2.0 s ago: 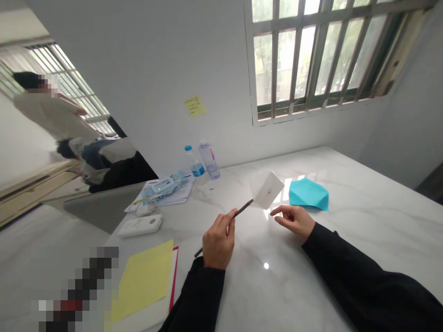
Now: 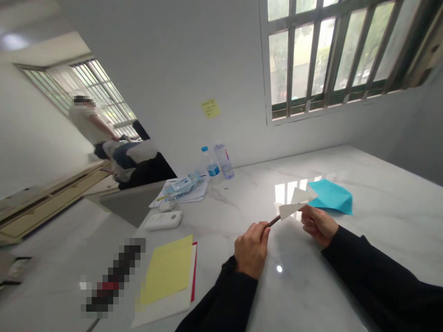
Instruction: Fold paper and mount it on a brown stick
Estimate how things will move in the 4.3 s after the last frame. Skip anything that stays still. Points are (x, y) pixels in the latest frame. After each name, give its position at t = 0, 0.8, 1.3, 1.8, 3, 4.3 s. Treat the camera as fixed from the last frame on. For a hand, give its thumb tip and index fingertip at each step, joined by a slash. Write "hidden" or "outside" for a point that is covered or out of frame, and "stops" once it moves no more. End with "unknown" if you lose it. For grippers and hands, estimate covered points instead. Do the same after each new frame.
brown stick: (269, 224) (250, 218) (252, 218) (251, 218) (245, 226) (237, 231)
folded white paper: (296, 203) (280, 205) (280, 205) (280, 204) (329, 189) (329, 189)
left hand: (267, 229)/(269, 227) (252, 220)/(253, 217) (252, 221)/(254, 218) (252, 220)/(253, 217) (248, 225)/(252, 218) (186, 285)/(186, 282)
right hand: (298, 208)/(301, 213) (296, 205)/(300, 208) (287, 241)/(286, 241) (289, 225)/(279, 220) (294, 226)/(295, 225) (288, 244)/(284, 246)

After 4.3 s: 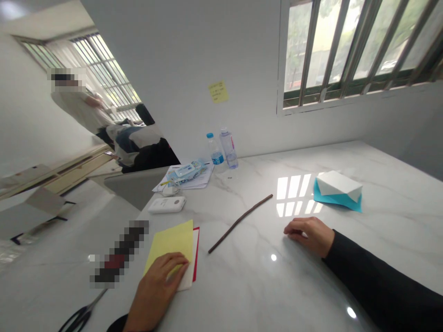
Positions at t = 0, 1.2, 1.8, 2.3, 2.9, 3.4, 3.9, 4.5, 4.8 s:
yellow paper sheet: (171, 245) (280, 240) (277, 231) (275, 226) (283, 235) (284, 236) (286, 233) stops
left hand: (188, 265)/(188, 262) (274, 226)/(256, 205) (265, 220)/(272, 216) (262, 211)/(268, 209) (279, 230)/(282, 218) (279, 237)/(284, 218) (280, 233)/(281, 218) (280, 232)/(280, 224) (283, 233)/(282, 220)
right hand: (290, 233)/(286, 236) (289, 219)/(290, 215) (290, 218)/(291, 213) (290, 222)/(292, 216) (287, 234)/(287, 226) (285, 235)/(288, 225) (285, 232)/(285, 225) stops

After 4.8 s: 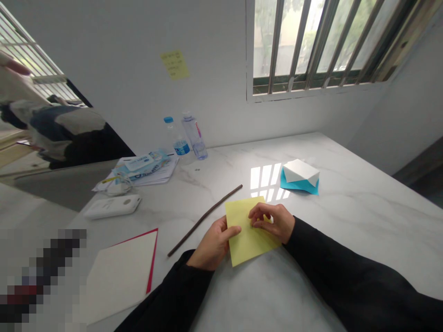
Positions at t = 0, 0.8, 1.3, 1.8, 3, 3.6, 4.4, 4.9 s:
yellow paper sheet: (251, 230) (251, 230) (252, 230) (252, 230) (253, 231) (253, 229) (254, 240) (250, 239)
left hand: (247, 229)/(248, 215) (246, 228)/(247, 214) (247, 227)/(249, 215) (249, 228)/(251, 217) (249, 230)/(252, 218) (238, 213)/(250, 214) (255, 230)/(257, 219) (254, 226)/(259, 224)

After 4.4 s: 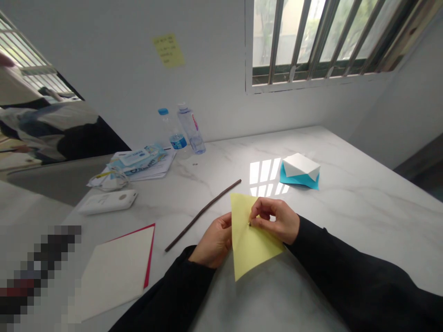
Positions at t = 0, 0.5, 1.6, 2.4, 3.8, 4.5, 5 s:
yellow paper sheet: (252, 235) (248, 235) (254, 236) (245, 225) (252, 218) (251, 223) (250, 227)
right hand: (254, 223)/(255, 220) (252, 225)/(254, 220) (256, 224)/(254, 224) (255, 220)/(249, 223) (256, 209)/(256, 211) (256, 210)/(252, 211) (258, 215)/(252, 210)

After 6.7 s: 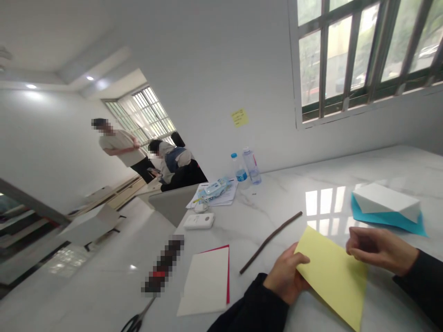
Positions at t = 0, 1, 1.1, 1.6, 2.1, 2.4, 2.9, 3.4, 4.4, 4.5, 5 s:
yellow paper sheet: (332, 274) (334, 279) (333, 278) (328, 284) (329, 284) stops
left hand: (312, 265)/(316, 245) (321, 262)/(304, 231) (322, 264)/(305, 231) (327, 269)/(330, 256) (326, 266)/(333, 264) (327, 268)/(335, 266) (326, 268)/(336, 268) (326, 268)/(335, 267) (326, 267)/(334, 271) stops
right hand: (344, 250)/(357, 255) (343, 253)/(336, 248) (344, 253)/(337, 250) (345, 279)/(345, 278) (338, 281)/(338, 284) (338, 280)/(339, 284) (338, 279)/(339, 283) (339, 279)/(340, 285) (338, 277)/(337, 263) (337, 276)/(332, 254) (337, 277)/(324, 244)

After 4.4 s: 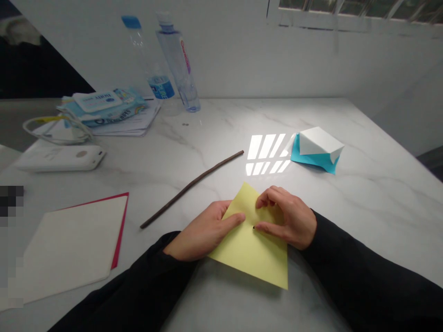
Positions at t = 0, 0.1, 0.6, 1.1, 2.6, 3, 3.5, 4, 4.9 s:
brown stick: (190, 184) (190, 184) (190, 184) (190, 184) (190, 184) (200, 181) (223, 217) (234, 215) (268, 253)
yellow paper sheet: (251, 235) (252, 235) (250, 236) (249, 237) (255, 225) (258, 217) (283, 211) (327, 210) (328, 242)
small metal thumbtack: (254, 227) (255, 227) (255, 228) (255, 230) (253, 220) (258, 214) hidden hidden hidden
left hand: (249, 219)/(256, 219) (249, 219)/(255, 220) (251, 218)/(256, 219) (252, 219)/(257, 221) (238, 197)/(239, 181) (228, 182)/(227, 169) (232, 195)/(238, 178) (249, 199)/(258, 188) (286, 246)/(293, 209)
right hand: (258, 223)/(260, 210) (257, 223)/(258, 203) (258, 224)/(252, 193) (256, 225)/(252, 197) (253, 223)/(244, 209) (259, 216)/(248, 210) (289, 205)/(266, 195) (334, 193)/(312, 192) (318, 224)/(306, 211)

